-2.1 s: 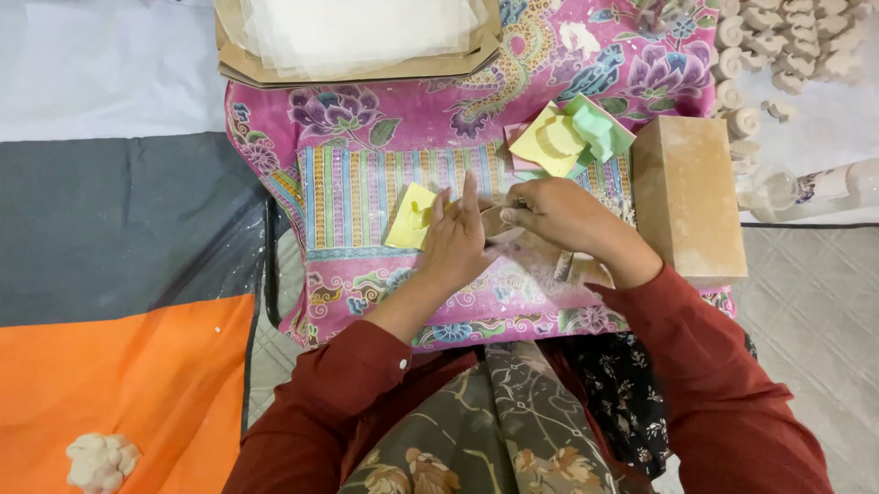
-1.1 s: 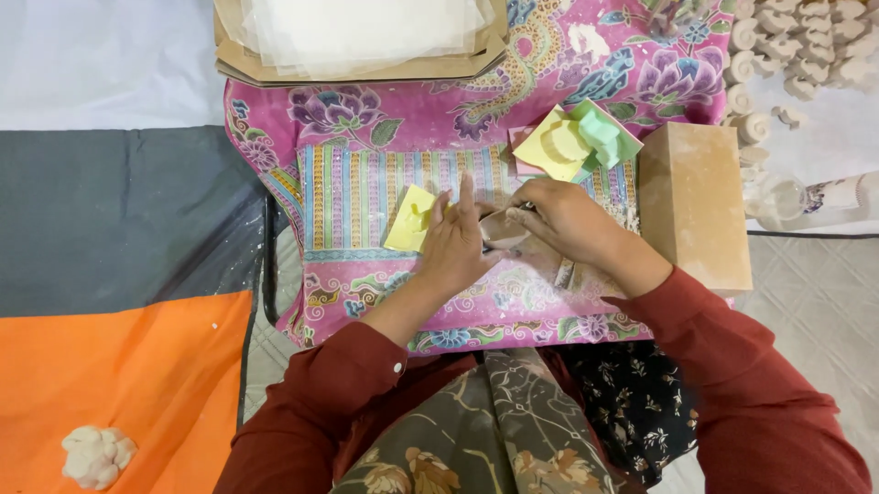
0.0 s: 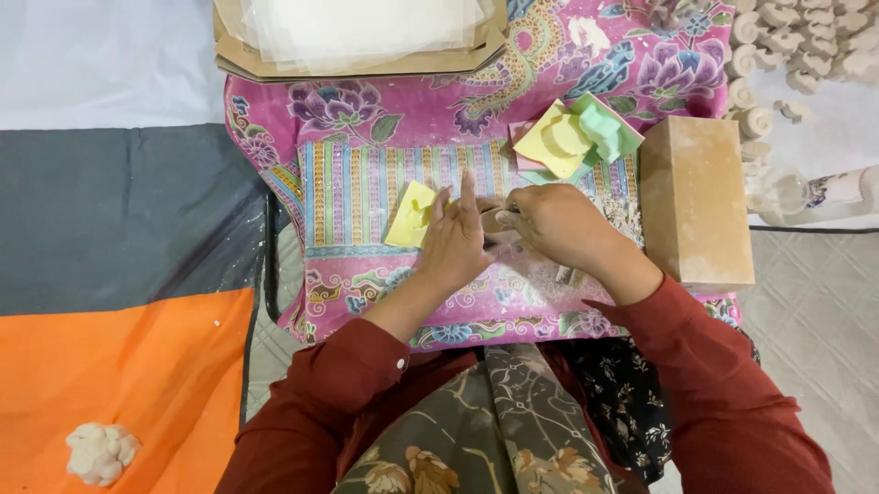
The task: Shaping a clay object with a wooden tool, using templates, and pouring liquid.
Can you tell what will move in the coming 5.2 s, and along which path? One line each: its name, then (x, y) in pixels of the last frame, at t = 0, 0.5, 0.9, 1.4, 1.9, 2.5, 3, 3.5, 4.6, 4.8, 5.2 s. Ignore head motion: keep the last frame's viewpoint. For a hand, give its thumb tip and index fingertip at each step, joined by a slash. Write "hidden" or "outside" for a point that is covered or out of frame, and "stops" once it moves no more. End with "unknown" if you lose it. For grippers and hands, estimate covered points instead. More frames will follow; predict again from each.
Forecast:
plaster-coated stirring spatula: (508, 210) (513, 200) (526, 198) (534, 195) (541, 201) (527, 199) (529, 209) (525, 196) (532, 195) (533, 201) (517, 200)
right hand: (515, 219)/(511, 212) (504, 203)/(503, 200) (506, 198)/(517, 197) (519, 185)/(536, 193) (531, 199)/(538, 200) (522, 198)/(522, 190) (521, 209)/(522, 206) (523, 199)/(526, 190) (535, 199)/(534, 188) (526, 204)/(532, 198) (509, 205)/(510, 198)

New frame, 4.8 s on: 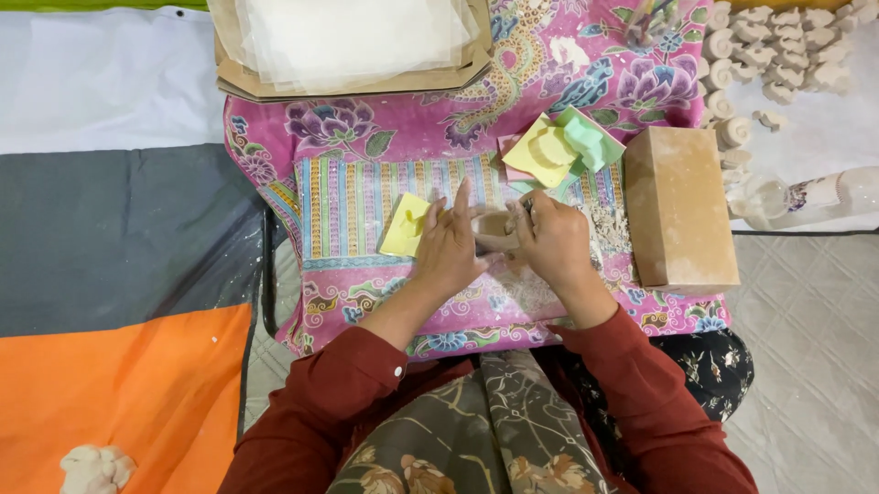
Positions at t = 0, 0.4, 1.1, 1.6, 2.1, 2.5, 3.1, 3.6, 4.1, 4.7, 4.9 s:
plaster-coated stirring spatula: (523, 210) (507, 209) (510, 202) (503, 207) (502, 218) (510, 217) (528, 212) (527, 204) (514, 211) (520, 208) (509, 211)
right hand: (516, 213)/(522, 207) (500, 215)/(501, 208) (499, 204)/(505, 199) (499, 217)/(497, 211) (520, 221)/(511, 209) (505, 221)/(506, 213) (526, 216)/(525, 210) (519, 203)/(527, 205) (507, 214)/(508, 204) (522, 214)/(520, 201) (504, 215)/(507, 207)

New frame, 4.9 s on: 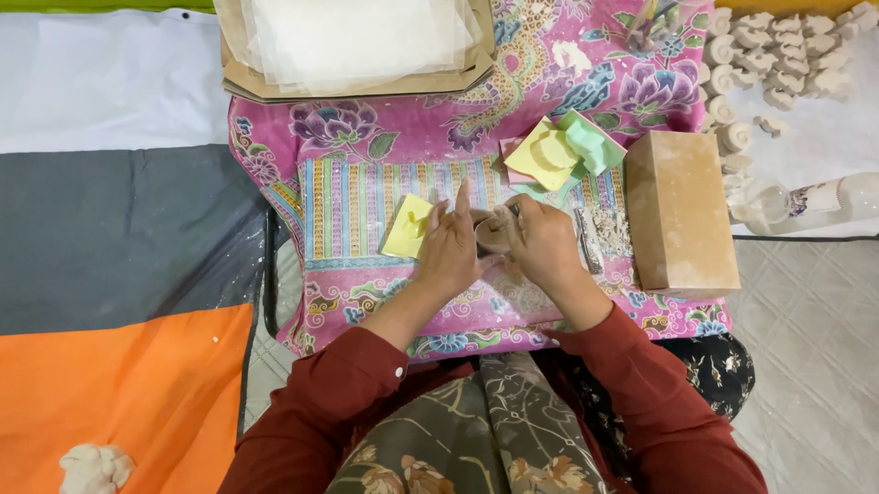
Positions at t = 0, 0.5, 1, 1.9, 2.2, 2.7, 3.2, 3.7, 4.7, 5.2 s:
small translucent mixing cup: (492, 235) (499, 233) (495, 233) (493, 233) (497, 233) (501, 232) (502, 232) (478, 237) (468, 257) (465, 253)
plaster-coated stirring spatula: (511, 213) (523, 213) (515, 219) (506, 213) (523, 209) (525, 215) (535, 211) (501, 215) (479, 248) (481, 262)
left hand: (495, 262)/(463, 184) (498, 262)/(466, 181) (500, 262)/(465, 183) (495, 261)/(464, 183) (498, 259)/(467, 181) (496, 258)/(465, 186) (506, 259)/(431, 180) (430, 235)/(463, 208) (444, 238)/(460, 235) (443, 241)/(459, 238)
right hand: (507, 217)/(509, 209) (522, 218)/(522, 205) (513, 226)/(515, 216) (501, 213)/(503, 210) (517, 221)/(522, 203) (532, 231)/(531, 211) (551, 225)/(538, 203) (519, 223)/(507, 202) (476, 241)/(483, 239) (485, 256)/(490, 253)

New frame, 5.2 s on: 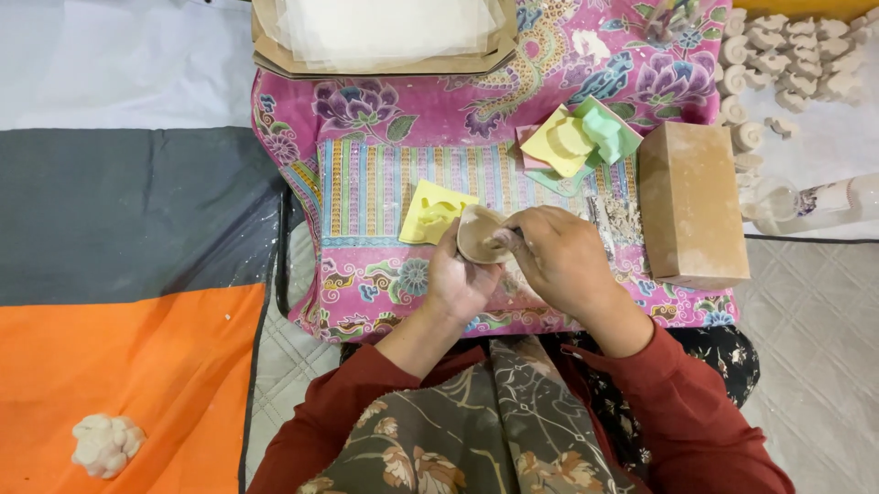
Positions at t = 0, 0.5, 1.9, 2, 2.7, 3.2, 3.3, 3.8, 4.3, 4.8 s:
small translucent mixing cup: (482, 235) (475, 235) (476, 230) (474, 229) (472, 230) (476, 233) (472, 228) (368, 215) (377, 206) (387, 204)
plaster-coated stirring spatula: (503, 237) (487, 245) (523, 249) (523, 248) (520, 250) (521, 245) (524, 231) (502, 220) (468, 216) (472, 206)
left hand: (460, 223)/(477, 220) (454, 224)/(472, 220) (454, 222)/(474, 211) (454, 223)/(472, 212) (449, 219)/(469, 208) (454, 220)/(472, 210) (448, 216)/(469, 207) (340, 211)/(363, 193) (361, 230)/(372, 183) (379, 239)/(384, 186)
right hand: (506, 231)/(512, 230) (488, 241)/(492, 238) (551, 258)/(545, 246) (547, 258)/(542, 248) (550, 275)/(545, 271) (556, 263)/(543, 269) (567, 252)/(548, 260) (542, 235)/(525, 245) (500, 221)/(499, 228) (503, 212)/(502, 219)

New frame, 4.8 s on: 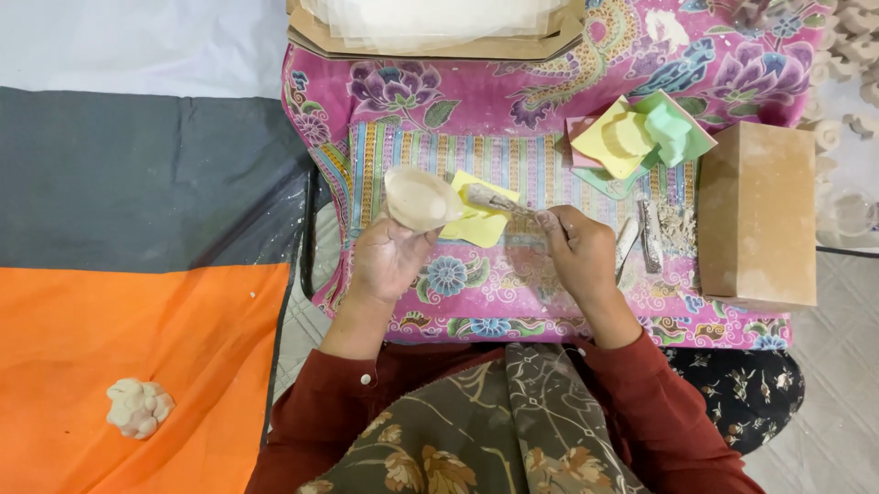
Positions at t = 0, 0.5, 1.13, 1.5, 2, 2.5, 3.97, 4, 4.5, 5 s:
left hand: (409, 236)/(417, 179) (415, 240)/(430, 190) (418, 231)/(412, 172) (418, 235)/(407, 177) (410, 230)/(406, 175) (410, 229)/(404, 177) (413, 223)/(408, 172) (413, 223)/(408, 172) (408, 222)/(402, 171) (400, 223)/(392, 170)

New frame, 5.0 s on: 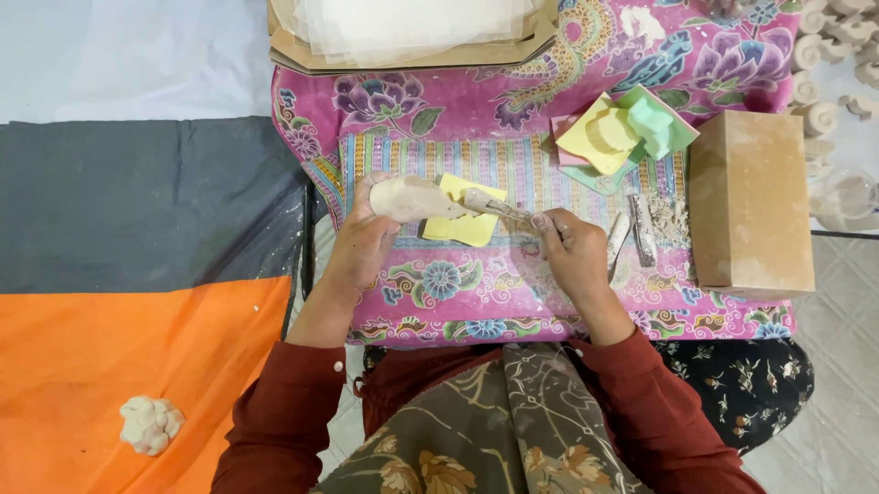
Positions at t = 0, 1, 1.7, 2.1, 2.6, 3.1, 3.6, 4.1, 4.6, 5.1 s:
small translucent mixing cup: (409, 199) (407, 195) (408, 195) (411, 196) (413, 197) (410, 194) (405, 194) (430, 230) (558, 217) (579, 225)
plaster-coated stirring spatula: (505, 210) (504, 210) (505, 210) (508, 210) (509, 213) (517, 207) (514, 212) (538, 206) (708, 189) (642, 236)
left hand: (394, 231)/(383, 180) (393, 226)/(384, 176) (398, 228)/(390, 178) (403, 228)/(398, 176) (405, 225)/(402, 176) (401, 228)/(394, 177) (399, 231)/(401, 173) (466, 279)/(451, 208) (581, 264)/(551, 216) (598, 265)/(575, 205)
right hand: (540, 217)/(534, 230) (540, 218)/(532, 231) (539, 216)/(532, 230) (543, 215)/(535, 232) (548, 220)/(537, 234) (555, 216)/(542, 228) (554, 219)/(541, 232) (583, 219)/(563, 232) (758, 228)/(726, 234) (681, 246)/(682, 249)

